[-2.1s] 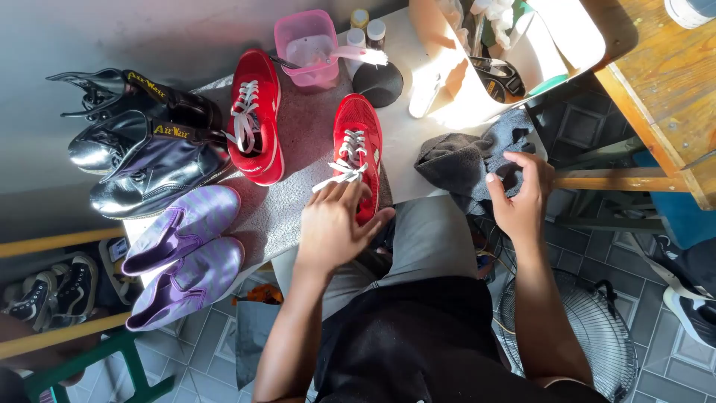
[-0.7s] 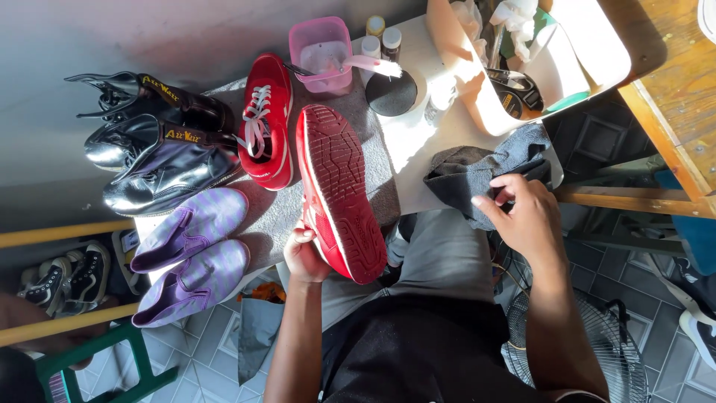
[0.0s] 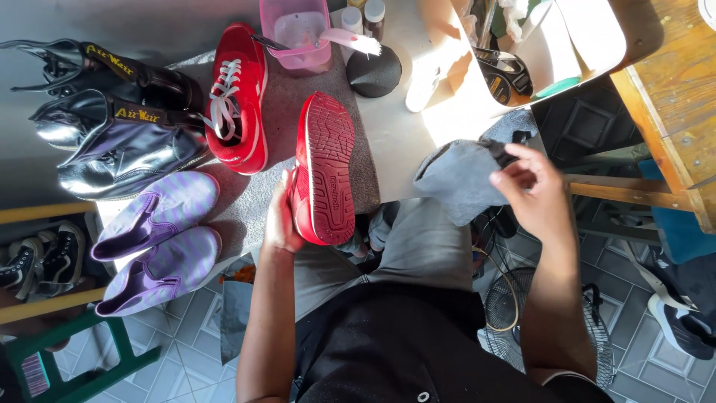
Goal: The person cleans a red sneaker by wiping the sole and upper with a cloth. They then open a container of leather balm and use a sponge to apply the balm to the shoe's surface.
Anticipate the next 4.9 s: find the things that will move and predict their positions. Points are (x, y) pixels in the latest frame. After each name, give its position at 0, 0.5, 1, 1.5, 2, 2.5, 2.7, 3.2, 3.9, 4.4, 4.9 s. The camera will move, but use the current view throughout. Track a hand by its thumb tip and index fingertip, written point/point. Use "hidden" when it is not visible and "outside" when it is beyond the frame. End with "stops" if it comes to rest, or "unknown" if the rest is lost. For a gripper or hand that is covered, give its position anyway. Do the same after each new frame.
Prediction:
red sneaker with white laces: (324, 168) (328, 168) (322, 185) (326, 185) (320, 184) (331, 185) (326, 180) stops
gray cloth: (472, 174) (477, 169) (499, 159) (474, 154) (505, 162) (469, 161) (466, 158) (457, 152) (463, 156) stops
left hand: (289, 167)/(311, 164) (299, 178)/(309, 173) (297, 229)/(307, 183) (313, 187)/(303, 182) (293, 219)/(291, 181) (308, 220)/(324, 212) (335, 290)/(306, 197) (339, 242)/(310, 200) (336, 237)/(310, 200) (337, 240)/(308, 200) (337, 238)/(304, 198)
right hand: (493, 177)/(506, 150) (508, 167)/(511, 167) (545, 154)/(563, 144) (518, 140)/(527, 119) (562, 137)/(569, 124) (382, 157)/(386, 156) (368, 160)/(368, 158) (351, 160)/(351, 167) (374, 172)/(375, 180) (361, 166)/(359, 171) (361, 169)/(362, 180)

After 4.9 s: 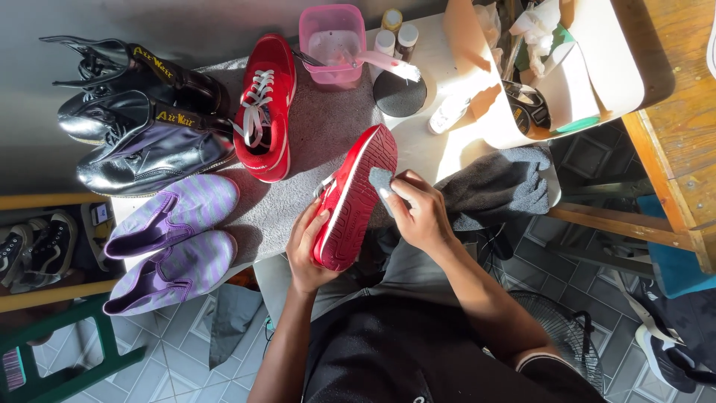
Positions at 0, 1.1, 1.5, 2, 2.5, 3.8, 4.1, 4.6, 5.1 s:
red sneaker with white laces: (355, 197) (351, 196) (351, 196) (351, 197) (351, 195) (347, 193) (347, 194) (349, 194) (348, 176)
left hand: (356, 252)/(327, 211) (357, 251)/(324, 208) (357, 251)/(323, 209) (358, 249)/(322, 207) (358, 249)/(320, 208) (356, 250)/(319, 207) (356, 250)/(319, 208) (356, 252)/(316, 209) (345, 230)/(309, 189)
right hand: (387, 188)/(386, 198) (375, 190)/(375, 199) (390, 188)/(391, 196) (395, 197)/(398, 206) (379, 196)/(384, 206) (368, 188)/(376, 197) (378, 175)/(379, 175) (436, 146)/(441, 161) (505, 158)/(506, 142)

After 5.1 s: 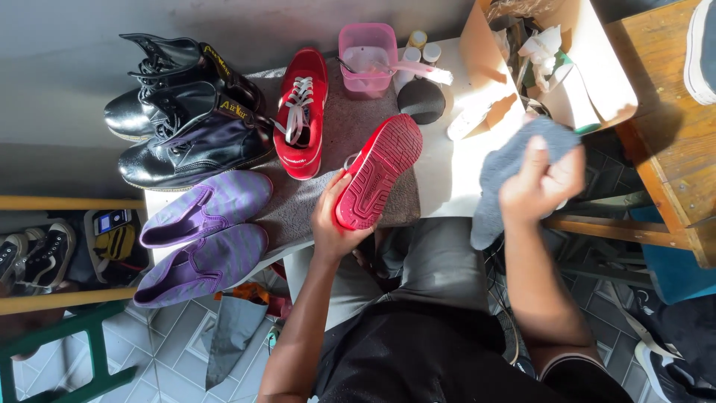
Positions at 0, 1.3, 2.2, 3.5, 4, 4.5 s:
gray cloth: (515, 170) (516, 188) stops
left hand: (378, 218)/(346, 178) (366, 225)/(331, 180) (205, 172)/(125, 145) (231, 164)/(171, 145) (237, 164)/(213, 91) (377, 248)/(325, 174)
right hand: (539, 138)/(539, 127) (517, 192)/(519, 166) (399, 220)/(401, 182) stops

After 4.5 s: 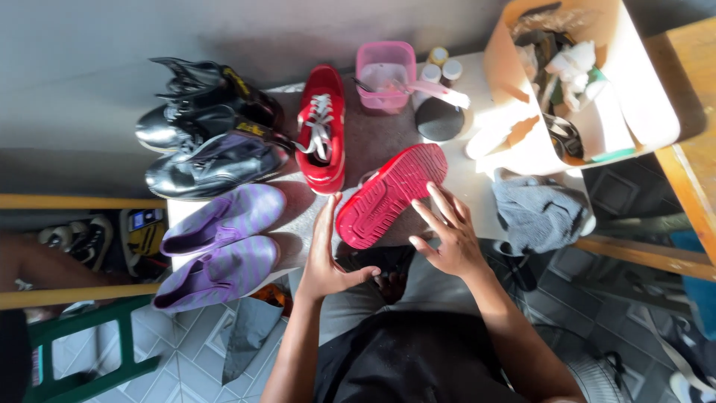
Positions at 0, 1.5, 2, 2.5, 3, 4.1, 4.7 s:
red sneaker with white laces: (390, 195) (395, 191) (393, 192) (393, 194) (396, 204) (396, 217) (396, 217)
gray cloth: (539, 212) (577, 223) (567, 222) (599, 214) (511, 196) (508, 191) (502, 190)
left hand: (383, 270)/(333, 195) (381, 239)/(356, 188) (375, 242)/(354, 191) (377, 244)/(355, 193) (385, 251)/(363, 203) (379, 252)/(367, 206) (381, 250)/(369, 207)
right hand: (411, 237)/(412, 203) (669, 239)/(641, 211) (610, 220)/(637, 186) (698, 206)/(694, 200) (478, 196)/(481, 191) (450, 219)/(441, 222) (446, 207)/(436, 211)

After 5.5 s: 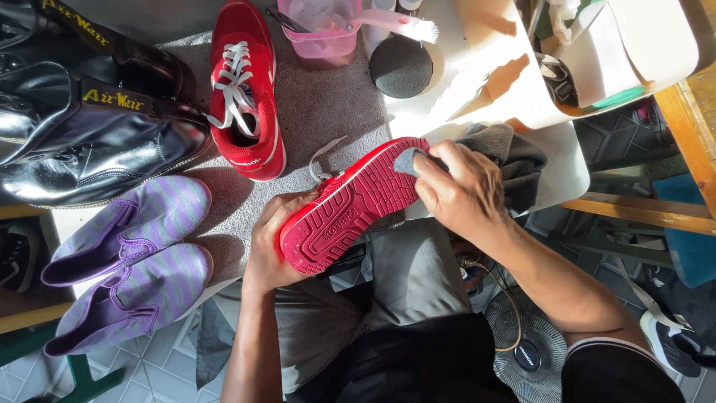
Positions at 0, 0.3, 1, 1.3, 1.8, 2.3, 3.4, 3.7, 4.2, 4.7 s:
red sneaker with white laces: (350, 205) (351, 205) (361, 181) (350, 200) (331, 200) (332, 197) (345, 181) (348, 173) (356, 164) (356, 164)
gray cloth: (490, 163) (488, 168) (392, 210) (420, 201) (595, 184) (518, 192) (551, 195) (563, 199) (528, 194) (514, 185)
left hand: (334, 256)/(312, 199) (336, 254)/(312, 198) (340, 256)/(319, 199) (339, 255)/(314, 200) (295, 241)/(273, 194) (286, 229)/(276, 197) (362, 94)/(341, 69) (378, 78)/(335, 86) (393, 197)/(363, 117) (414, 295)/(407, 218)
right hand: (424, 167)/(409, 161) (427, 169)/(427, 167) (313, 266)/(311, 271) (386, 236)/(382, 239) (592, 206)/(683, 228) (527, 211)/(499, 177) (636, 200)/(636, 184) (642, 216)/(664, 171) (560, 196)/(579, 174) (519, 185)/(542, 159)

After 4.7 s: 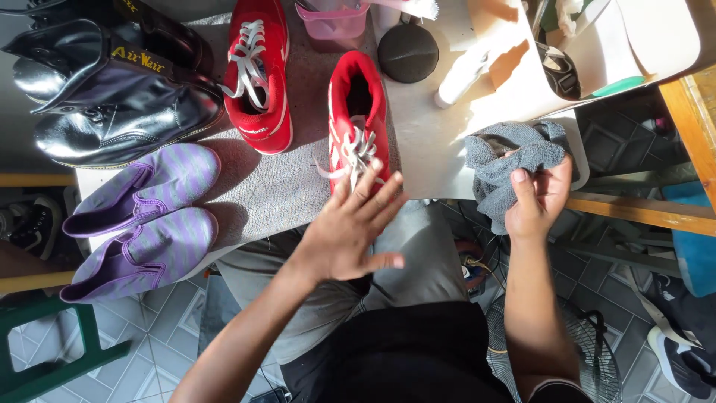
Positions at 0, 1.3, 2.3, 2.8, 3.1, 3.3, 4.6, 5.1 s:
red sneaker with white laces: (358, 137) (358, 137) (364, 146) (348, 144) (350, 146) (366, 159) stops
gray cloth: (512, 168) (511, 168) (515, 168) (544, 185) (508, 165) (490, 165) (487, 170) (480, 169)
left hand: (408, 268)/(407, 196) (404, 232)/(367, 209) (378, 135)/(366, 134) (312, 119)/(325, 127) (324, 149)/(333, 132) (357, 160)/(373, 147) (351, 162)/(360, 163) (350, 160)/(357, 165)
right hand: (517, 168)/(541, 144) (524, 174)/(544, 143) (527, 167)/(545, 149) (634, 178)/(597, 182) (471, 150)/(471, 149) (384, 186)/(387, 182) (398, 177)/(377, 159) (406, 166)/(392, 155)

